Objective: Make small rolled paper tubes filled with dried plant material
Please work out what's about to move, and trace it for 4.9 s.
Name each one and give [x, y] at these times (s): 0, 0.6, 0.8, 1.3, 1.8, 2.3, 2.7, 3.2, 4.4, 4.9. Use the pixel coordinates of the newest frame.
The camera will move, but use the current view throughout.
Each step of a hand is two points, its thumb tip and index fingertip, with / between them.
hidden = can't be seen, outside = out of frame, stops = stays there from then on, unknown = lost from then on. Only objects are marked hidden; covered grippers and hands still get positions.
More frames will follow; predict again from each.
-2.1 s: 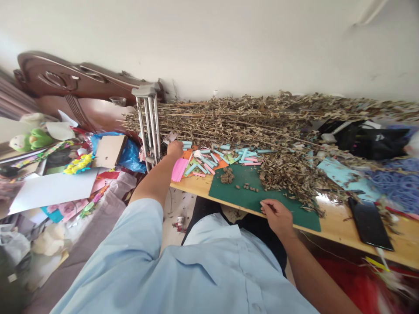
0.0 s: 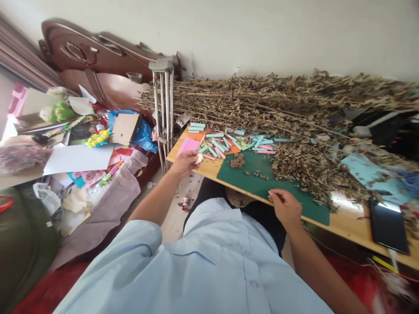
white paper scrap: [199, 158] [173, 161] [172, 172] hidden hidden hidden hidden hidden hidden hidden
left hand: [200, 158]/[200, 156] [171, 158]/[173, 157] [171, 166]/[172, 166] [200, 154]/[200, 152] [205, 152]/[208, 144] [210, 154]/[213, 146] [203, 150]/[204, 148] [201, 153]/[203, 148] [207, 147]/[211, 147] [214, 136]/[216, 135]

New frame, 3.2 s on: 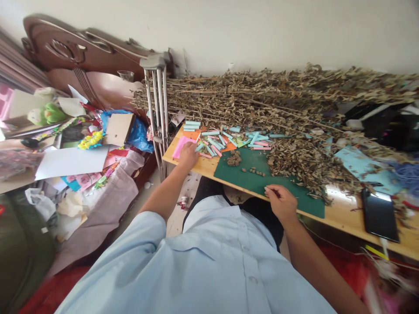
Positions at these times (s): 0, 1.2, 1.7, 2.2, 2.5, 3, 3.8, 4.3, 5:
left hand: [197, 152]/[199, 146] [203, 145]/[207, 145] [209, 134]/[211, 132] [217, 140]/[217, 139] [215, 137]/[218, 138] [236, 137]/[240, 137] [252, 149]/[253, 149] [202, 141]/[203, 139] [218, 130]/[221, 130]

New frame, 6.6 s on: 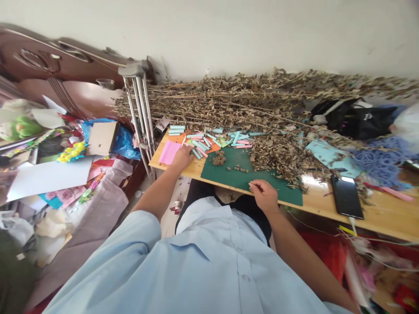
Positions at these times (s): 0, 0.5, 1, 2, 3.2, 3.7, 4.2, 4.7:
left hand: [192, 155]/[194, 151] [189, 155]/[192, 154] [224, 150]/[226, 150] [257, 150]/[264, 150] [227, 127]/[229, 122] [276, 145]/[286, 138] [240, 184]/[243, 185] [210, 165]/[212, 165]
right hand: [251, 184]/[250, 184] [251, 184]/[250, 184] [251, 183]/[250, 184] [251, 184]/[250, 184] [251, 182]/[249, 183] [251, 182]/[250, 182] [252, 183]/[250, 183] [252, 180]/[253, 176]

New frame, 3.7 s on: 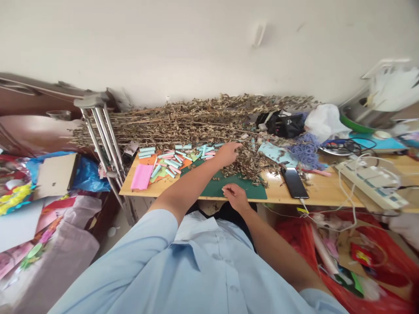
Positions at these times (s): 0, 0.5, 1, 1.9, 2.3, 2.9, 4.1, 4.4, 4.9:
left hand: [236, 153]/[242, 146] [214, 194]/[217, 194] [185, 181]/[187, 181] [187, 182]/[189, 182] [187, 183]/[190, 182] [187, 183]/[189, 183] [206, 181]/[208, 177] [206, 185]/[207, 182] [206, 185]/[205, 185]
right hand: [224, 189]/[224, 190] [225, 190]/[224, 191] [224, 187]/[225, 184] [203, 171]/[205, 169] [200, 172]/[199, 173] [202, 171]/[202, 170] [216, 190]/[218, 190] [216, 189]/[217, 190] [208, 187]/[209, 187]

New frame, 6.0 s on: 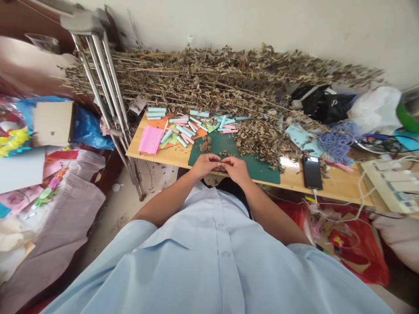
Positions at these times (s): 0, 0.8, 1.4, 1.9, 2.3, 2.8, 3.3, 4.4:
small dried leaf wad: hidden hidden [221, 154] [221, 154] [219, 159] [219, 162] [220, 165] hidden
right hand: [220, 163]/[221, 163] [223, 162]/[224, 163] [227, 165]/[222, 165] [229, 165]/[224, 164] [222, 163]/[217, 158] [222, 163]/[219, 164] [220, 160]/[221, 160] [227, 162]/[223, 159]

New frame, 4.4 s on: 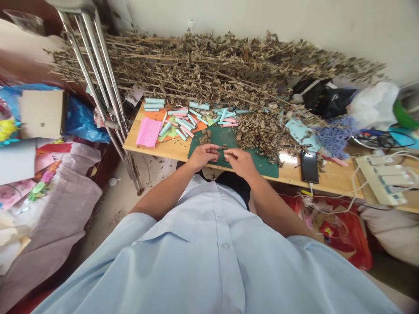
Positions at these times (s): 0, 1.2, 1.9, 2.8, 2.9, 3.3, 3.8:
small dried leaf wad: hidden hidden [221, 148] [223, 155] [221, 155] stops
right hand: [227, 155]/[223, 152] [221, 159]/[219, 159] [238, 157]/[237, 157] [226, 159]/[225, 155] [224, 159]/[222, 156] [224, 159]/[222, 159] [224, 159]/[221, 159]

